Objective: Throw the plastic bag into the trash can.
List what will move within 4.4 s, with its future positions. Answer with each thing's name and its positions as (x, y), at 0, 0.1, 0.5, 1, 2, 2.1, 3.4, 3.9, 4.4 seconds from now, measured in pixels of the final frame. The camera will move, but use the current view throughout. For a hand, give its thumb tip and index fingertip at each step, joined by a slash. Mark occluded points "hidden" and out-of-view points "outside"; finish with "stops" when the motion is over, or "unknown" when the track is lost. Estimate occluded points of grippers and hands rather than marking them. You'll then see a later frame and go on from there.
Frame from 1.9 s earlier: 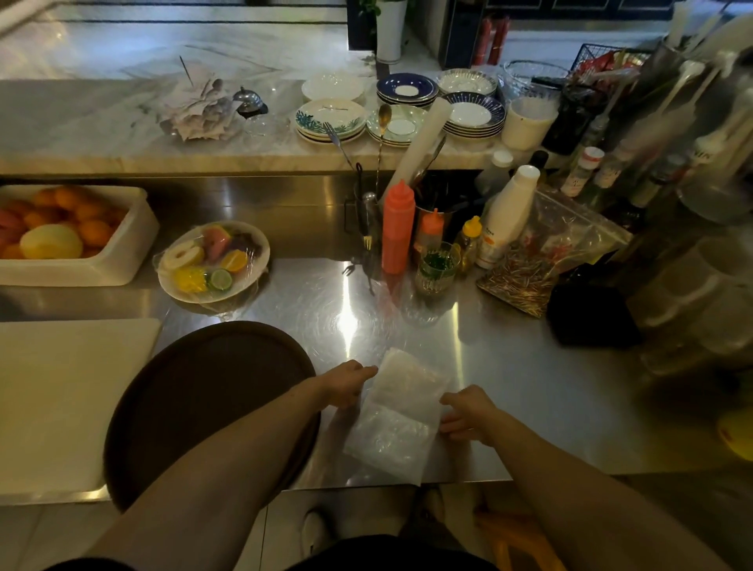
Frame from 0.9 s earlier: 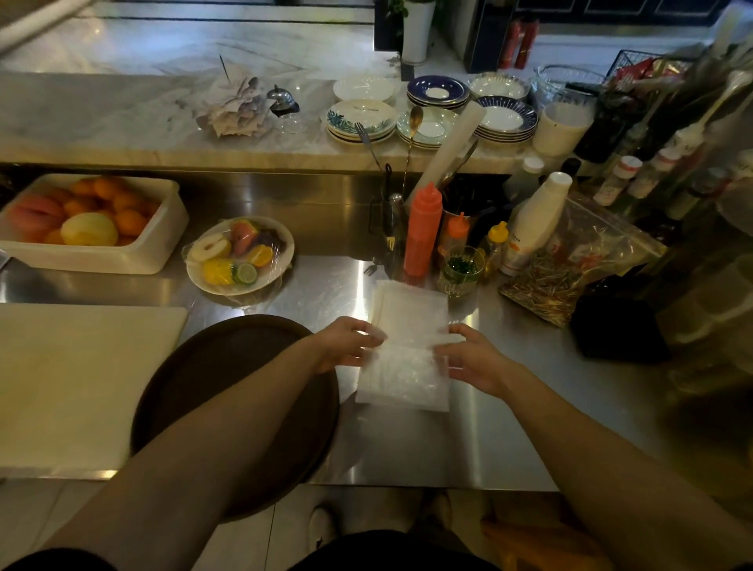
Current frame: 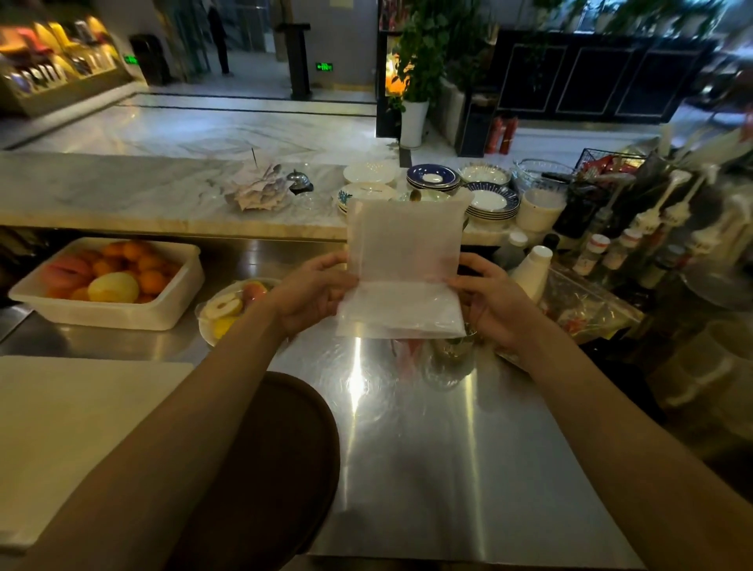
translucent plastic bag: (402, 271) (401, 262) (392, 266) (384, 262) (355, 232) (342, 232) outside hidden hidden
left hand: (357, 283)/(365, 262) (355, 275)/(362, 258) (333, 250)/(344, 240) (337, 246)/(335, 244) (319, 227)/(319, 211) (306, 228)/(300, 206) outside unknown
right hand: (445, 282)/(439, 260) (445, 273)/(439, 250) (446, 241)/(440, 231) (432, 224)/(422, 220) (381, 205)/(385, 188) (366, 203)/(368, 188) outside outside unknown

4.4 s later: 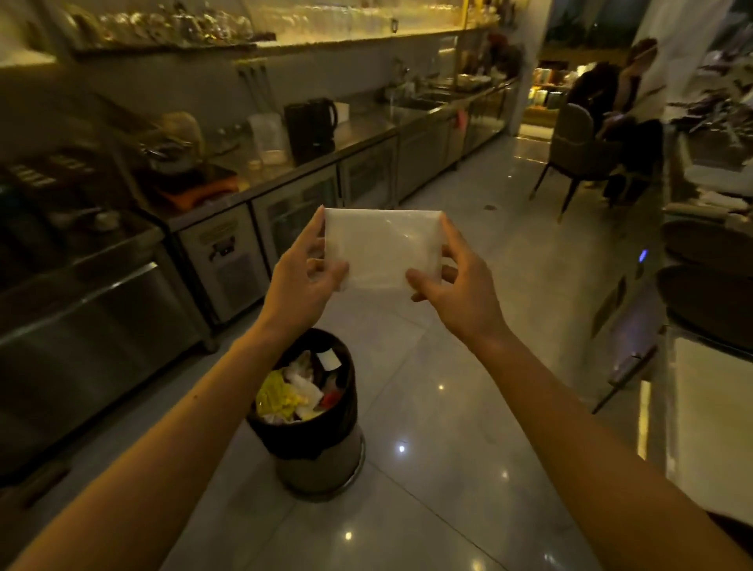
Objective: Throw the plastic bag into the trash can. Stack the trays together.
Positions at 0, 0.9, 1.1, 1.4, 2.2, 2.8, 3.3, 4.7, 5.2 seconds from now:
translucent plastic bag: (382, 250) (199, 249) (223, 236) (248, 240) (251, 299) (254, 312) (254, 312) hidden hidden
left hand: (348, 260)/(320, 205) (180, 270)/(153, 228) (205, 256)/(177, 219) (231, 259)/(206, 231) (239, 320)/(231, 301) (254, 310)/(235, 296) (246, 302)/(234, 291) (531, 342)/(544, 320) outside
right hand: (406, 274)/(439, 216) (239, 263)/(250, 216) (256, 249)/(264, 208) (271, 255)/(268, 223) (272, 307)/(269, 290) (276, 298)/(295, 283) (269, 291)/(282, 276) (583, 367)/(616, 353) outside

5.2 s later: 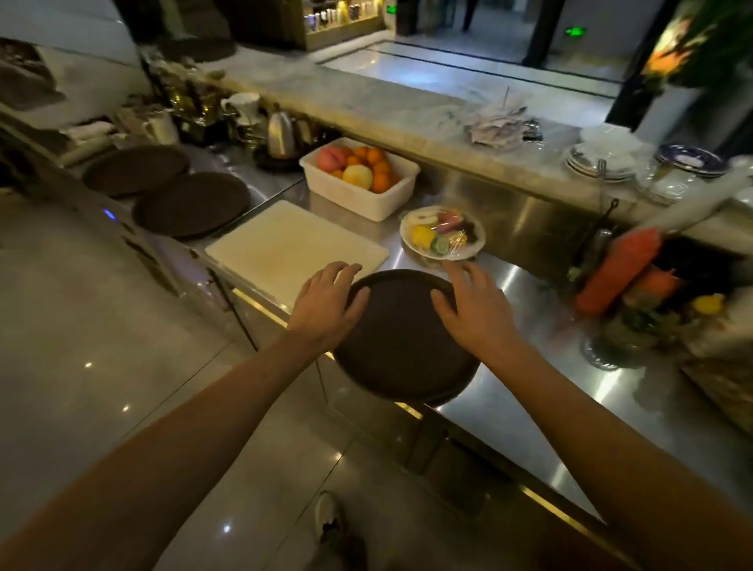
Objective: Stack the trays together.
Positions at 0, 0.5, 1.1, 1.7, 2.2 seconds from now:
round brown serving tray: (406, 336) (406, 336) (403, 329) (406, 333) (407, 302)
left hand: (366, 289)/(357, 268) (353, 288)/(350, 272) (351, 305)/(340, 292) (360, 304)/(343, 302) (362, 277)/(343, 266)
right hand: (435, 292)/(445, 266) (450, 316)/(471, 299) (454, 347)/(481, 334) (463, 358)/(484, 348) (468, 314)/(487, 302)

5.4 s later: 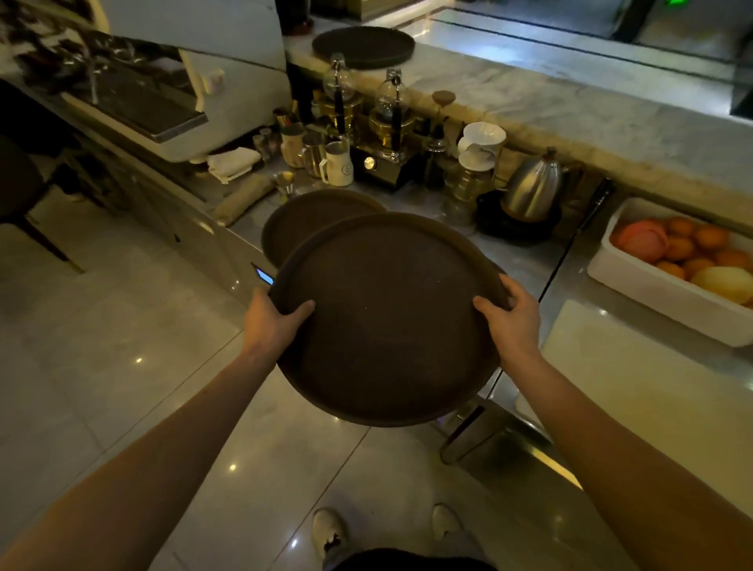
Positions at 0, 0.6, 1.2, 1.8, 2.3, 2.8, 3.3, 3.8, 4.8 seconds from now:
round brown serving tray: (389, 318) (409, 333) (432, 317) (439, 312) (440, 312) (440, 313) (440, 309) (447, 308) (447, 308)
left hand: (313, 300)/(278, 288) (347, 299)/(324, 282) (381, 281)/(362, 269) (391, 275)/(380, 263) (386, 273)/(382, 262) (392, 276)/(385, 261) (397, 272)/(390, 252) (378, 244)/(365, 231) (247, 214)/(236, 206)
right hand: (475, 298)/(487, 273) (493, 336)/(514, 316) (503, 324)/(521, 319) (509, 328)/(519, 324) (508, 328)/(515, 328) (506, 326)/(519, 329) (505, 313)/(521, 309) (473, 273)/(491, 261) (333, 218)/(351, 202)

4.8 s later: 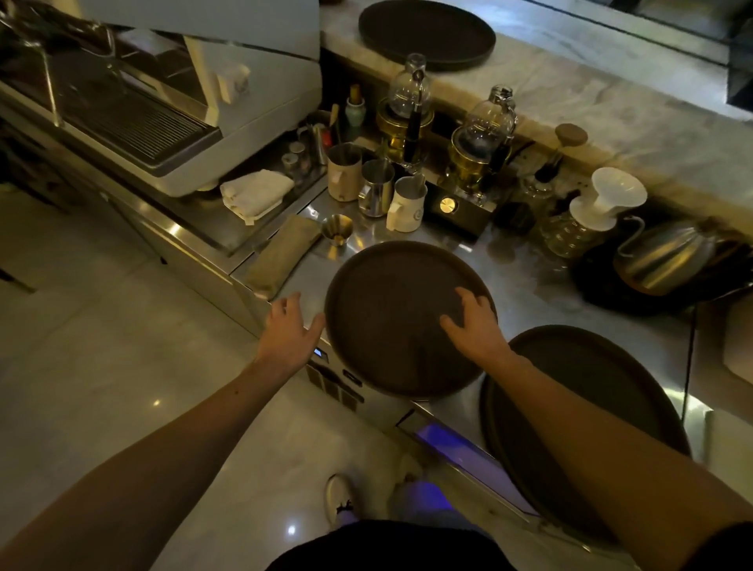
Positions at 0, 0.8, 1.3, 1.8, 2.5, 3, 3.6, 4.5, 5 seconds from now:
round brown serving tray: (409, 319) (413, 317) (408, 311) (401, 310) (493, 360) (612, 447) (607, 453) (596, 433) (584, 429)
left hand: (321, 313)/(297, 292) (353, 307)/(327, 294) (357, 311)/(326, 281) (348, 301)/(325, 261) (439, 327)/(428, 280) (547, 399)/(530, 347) (541, 402)/(523, 358) (531, 384)/(523, 345) (518, 380)/(492, 367)
right hand: (441, 316)/(458, 287) (466, 313)/(481, 288) (457, 309)/(478, 283) (462, 312)/(488, 288) (571, 394)/(621, 375) (693, 488)/(726, 473) (682, 492)/(703, 473) (668, 471)/(684, 455) (667, 489)/(693, 481)

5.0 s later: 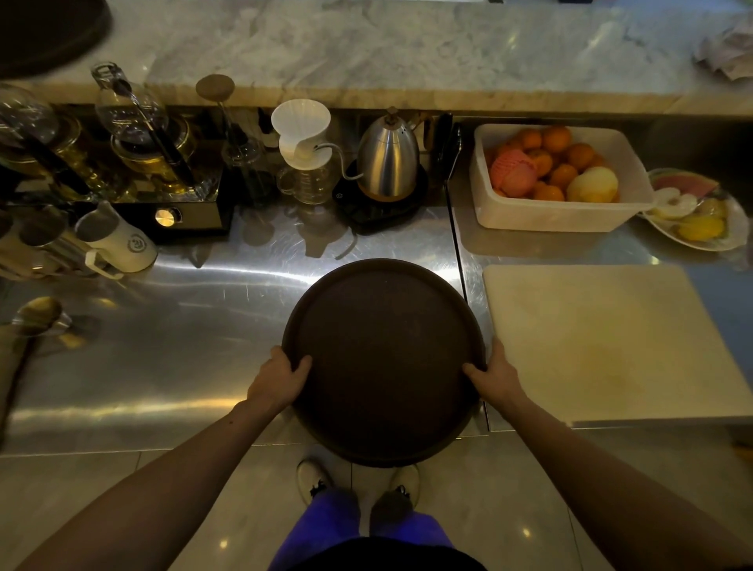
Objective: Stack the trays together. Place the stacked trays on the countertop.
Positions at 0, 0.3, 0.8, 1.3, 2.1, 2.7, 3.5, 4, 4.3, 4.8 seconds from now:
round brown serving tray: hidden hidden hidden hidden outside outside outside outside (4, 29) (10, 35)
round brown serving tray: (384, 361) (383, 361) (385, 354) (372, 302) outside outside outside outside outside (7, 30)
round brown serving tray: hidden hidden hidden hidden outside outside outside outside (8, 36) (14, 41)
left hand: (309, 357)/(287, 357) (318, 361)/(288, 360) (315, 348)/(283, 350) (270, 299)/(233, 301) outside outside outside outside outside outside
right hand: (463, 367)/(483, 343) (455, 363)/(475, 359) (464, 347)/(484, 351) (477, 277)/(494, 276) (124, 11)/(170, 48) outside outside outside (90, 2)/(110, 12) (93, 6)/(105, 17)

